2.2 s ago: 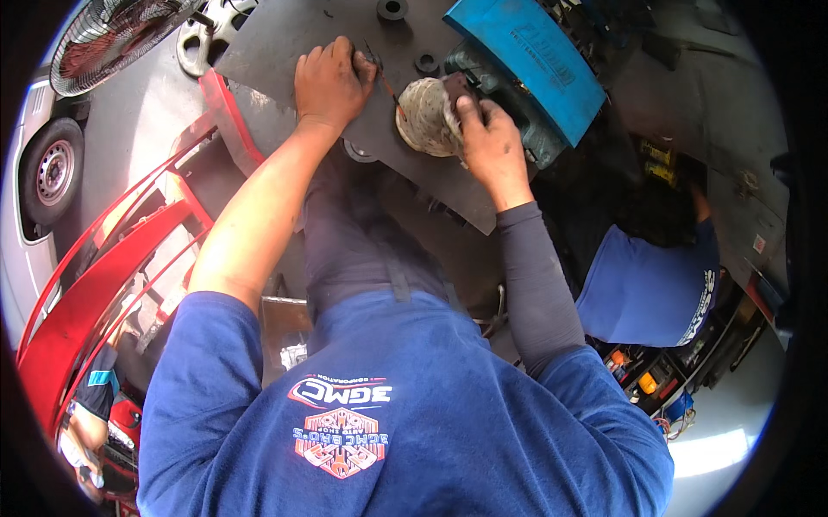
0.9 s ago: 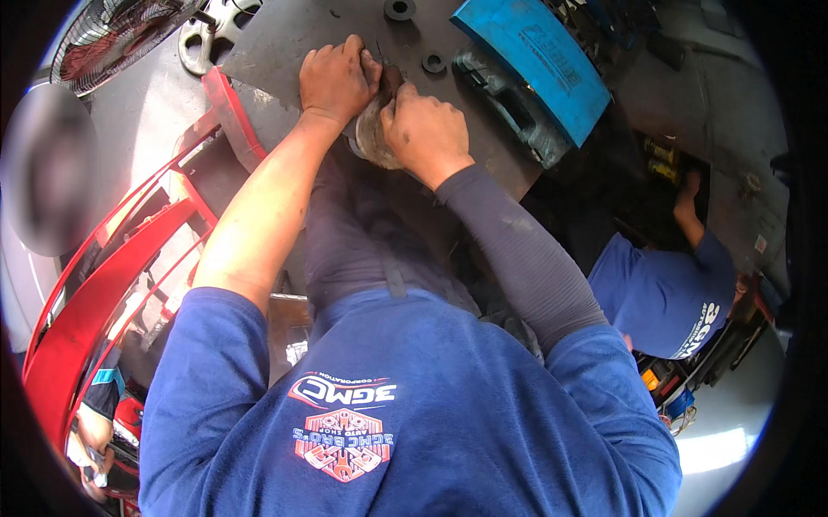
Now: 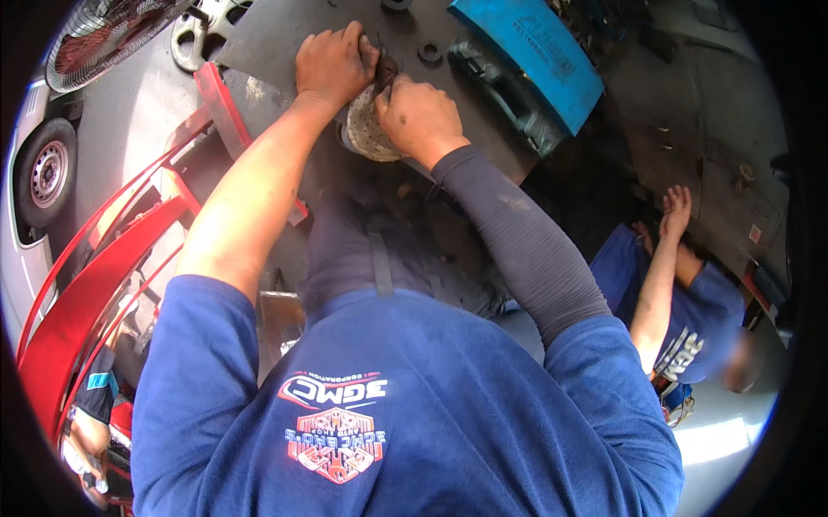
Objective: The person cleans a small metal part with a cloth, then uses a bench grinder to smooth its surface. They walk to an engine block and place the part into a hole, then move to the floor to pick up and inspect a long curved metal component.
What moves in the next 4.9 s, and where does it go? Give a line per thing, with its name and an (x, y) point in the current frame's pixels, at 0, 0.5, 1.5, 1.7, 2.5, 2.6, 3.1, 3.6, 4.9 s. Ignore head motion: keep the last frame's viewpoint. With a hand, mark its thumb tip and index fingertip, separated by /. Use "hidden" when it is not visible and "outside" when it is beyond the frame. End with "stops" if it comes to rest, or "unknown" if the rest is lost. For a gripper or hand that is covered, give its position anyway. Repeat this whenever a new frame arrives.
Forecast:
stained patterned cloth: (366, 127) (372, 126) (371, 123) (374, 112) (376, 130) (374, 118) (376, 116) (376, 120) (377, 131)
right hand: (380, 95)/(402, 96) (383, 93)/(401, 93) (376, 86)/(394, 88) (371, 74)/(389, 77) (384, 95)/(400, 101) (377, 80)/(393, 86) (380, 80)/(393, 85) (380, 80)/(392, 85) (387, 91)/(391, 98)

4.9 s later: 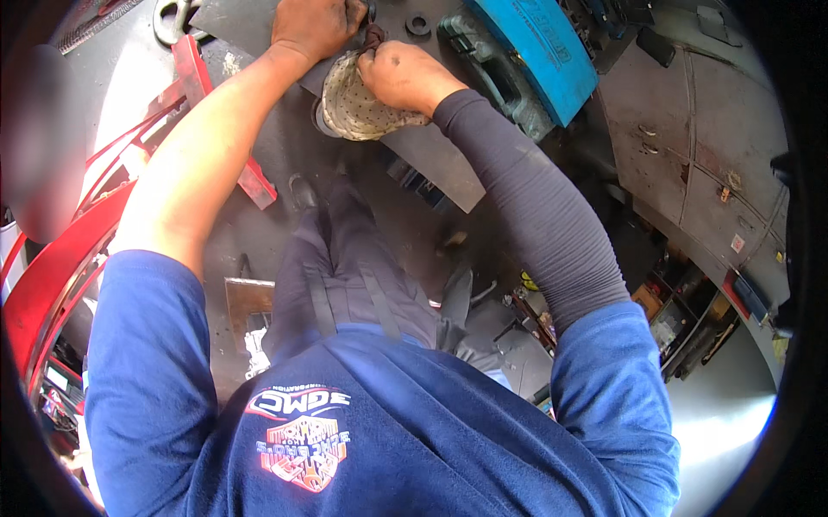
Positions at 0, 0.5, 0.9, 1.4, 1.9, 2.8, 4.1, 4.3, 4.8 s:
stained patterned cloth: (354, 101) (356, 85) (354, 83) (355, 82) (359, 89) (368, 61) (420, 64) (465, 71) (465, 71)
black cylindrical bushing: (362, 13) (365, 2) (365, 2) (364, 1) (362, 0) outside outside (348, 6) (348, 16)
right hand: (370, 59)/(373, 68) (363, 51)/(375, 56) (372, 50)/(375, 44) (368, 46)/(371, 43) (365, 55)/(372, 57) (367, 37)/(369, 37) (430, 60)/(450, 61) (403, 60)/(441, 44) (356, 62)/(368, 61)

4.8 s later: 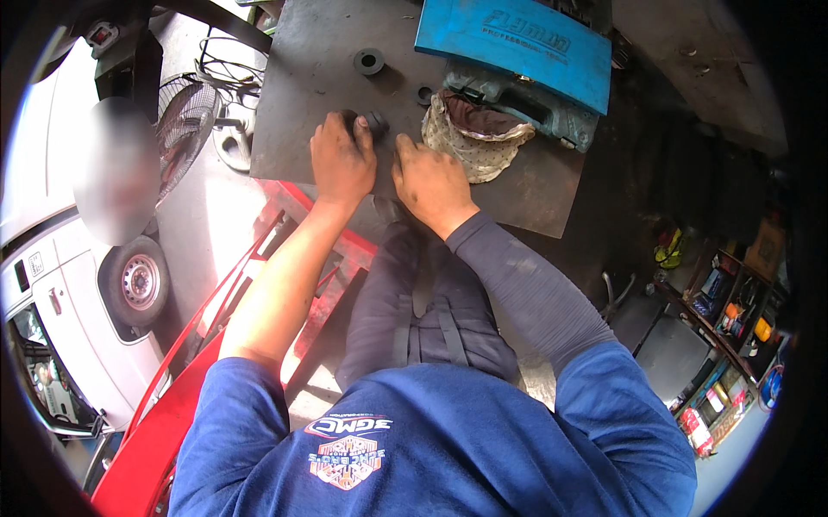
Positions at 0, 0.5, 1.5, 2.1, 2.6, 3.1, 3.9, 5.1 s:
black cylindrical bushing: (369, 124) (371, 108) (363, 99) stops
thin orange hacksaw blade: hidden hidden (378, 107) (376, 103) (362, 91) (377, 103) (377, 105) hidden
left hand: (363, 121)/(354, 120) (351, 98)/(344, 100) (351, 91)/(343, 94) (351, 87)/(342, 88) stops
right hand: (399, 160)/(408, 154) (398, 135)/(399, 129) (393, 127)/(400, 121) (387, 122)/(395, 115) (382, 118)/(390, 110) stops

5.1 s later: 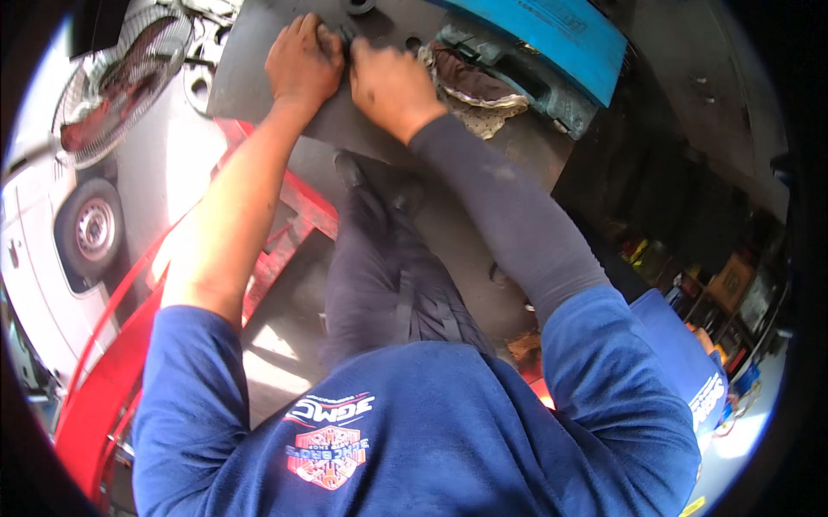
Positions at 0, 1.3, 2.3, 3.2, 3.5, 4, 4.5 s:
black cylindrical bushing: (339, 37) (330, 45) (330, 39) (328, 29) stops
thin orange hacksaw blade: hidden hidden (344, 40) (330, 24) (344, 37) stops
right hand: (357, 67)/(368, 60) (352, 90)/(355, 83) (355, 69)/(362, 63) (345, 60)/(357, 52) (354, 69)/(365, 61) (346, 64)/(357, 55) (353, 66)/(363, 61)

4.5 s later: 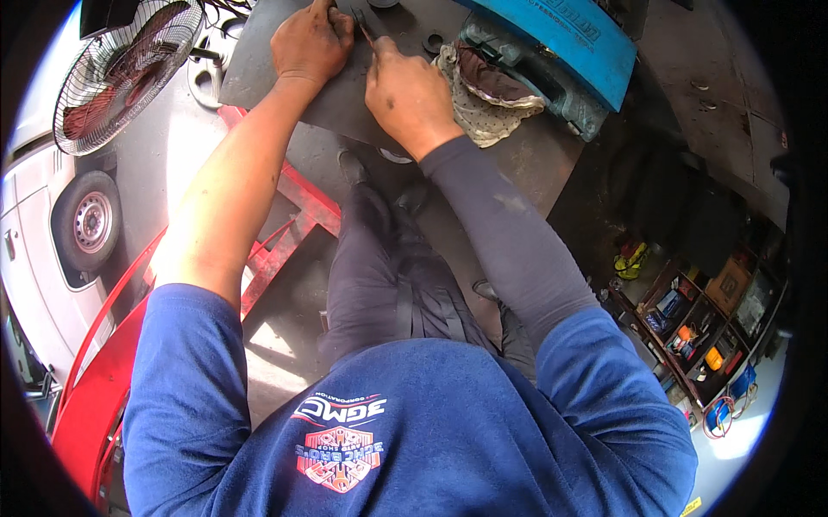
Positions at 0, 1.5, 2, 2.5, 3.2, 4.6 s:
black cylindrical bushing: (349, 18) (349, 17) (345, 18) (342, 20) (332, 16) (356, 47)
thin orange hacksaw blade: (366, 32) (368, 39) (362, 30) (356, 22) hidden (392, 75)
left hand: (339, 14)/(327, 13) (336, 15)/(324, 14) (335, 12)/(323, 13) (332, 12)/(321, 12) (328, 12)/(317, 14) (337, 31)/(324, 36)
right hand: (374, 59)/(383, 56) (371, 63)/(383, 57) (368, 53)/(376, 43) (370, 59)/(375, 51) (360, 49)/(362, 39) (403, 100)/(407, 99)

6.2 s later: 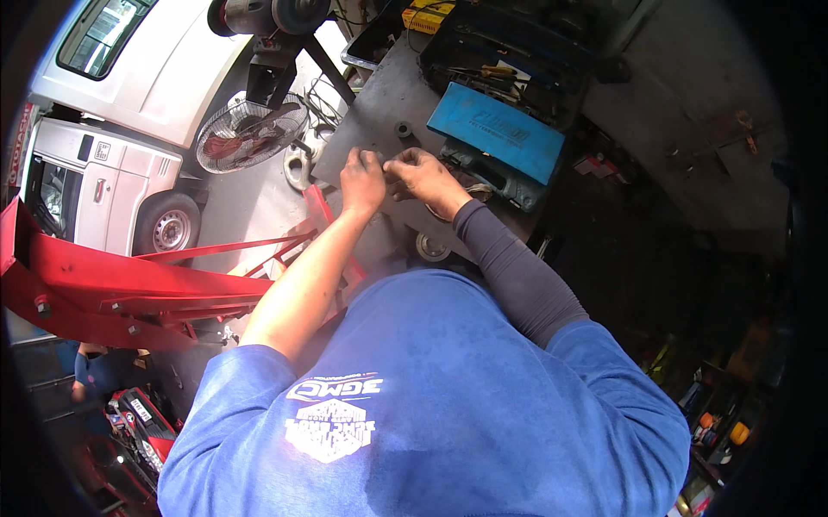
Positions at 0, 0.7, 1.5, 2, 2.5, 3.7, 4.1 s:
black cylindrical bushing: (386, 172) (349, 119) (341, 26) stops
left hand: (369, 153)/(362, 152) (334, 114)/(353, 108) (282, 219)/(288, 225) (293, 247)/(291, 253) (294, 220)/(292, 224) (293, 210)/(291, 215) (296, 208)/(293, 213)
right hand: (389, 159)/(393, 170) (360, 122)/(374, 119) (330, 33)/(344, 23) (331, 24)/(345, 21) (330, 24)/(345, 26) stops

